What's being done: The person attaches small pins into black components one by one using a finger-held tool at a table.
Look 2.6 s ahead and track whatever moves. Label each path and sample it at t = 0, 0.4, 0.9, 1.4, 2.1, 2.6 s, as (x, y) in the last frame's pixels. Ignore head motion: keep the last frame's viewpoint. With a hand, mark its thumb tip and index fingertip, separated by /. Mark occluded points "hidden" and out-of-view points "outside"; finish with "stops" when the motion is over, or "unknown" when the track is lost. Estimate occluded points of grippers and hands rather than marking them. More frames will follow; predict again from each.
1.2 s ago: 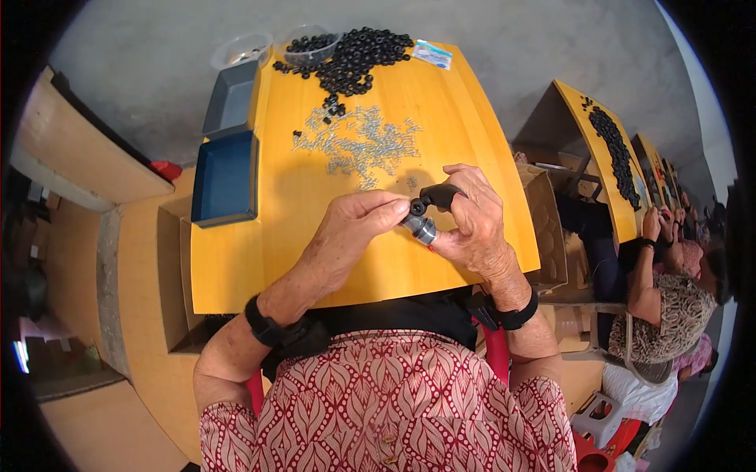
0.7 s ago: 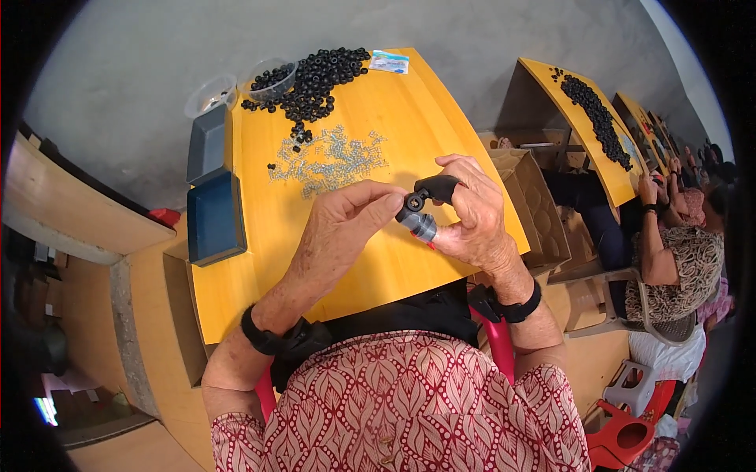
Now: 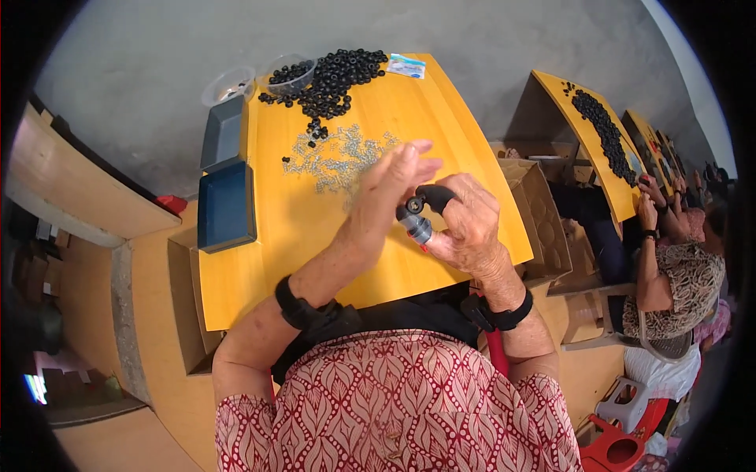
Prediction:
small round black plastic component: (415, 205) (418, 207) (422, 210) (431, 198) (284, 187) hidden
left hand: (406, 151)/(425, 149) (407, 178)/(432, 168) (372, 169)/(410, 170) (383, 178)/(408, 183) (285, 201)/(283, 180) (138, 259)/(136, 253)
right hand: (413, 219)/(430, 204) (396, 238)/(411, 227) (407, 218)/(422, 201) (421, 208)/(446, 206) (424, 217)/(412, 193) (422, 220)/(417, 207)

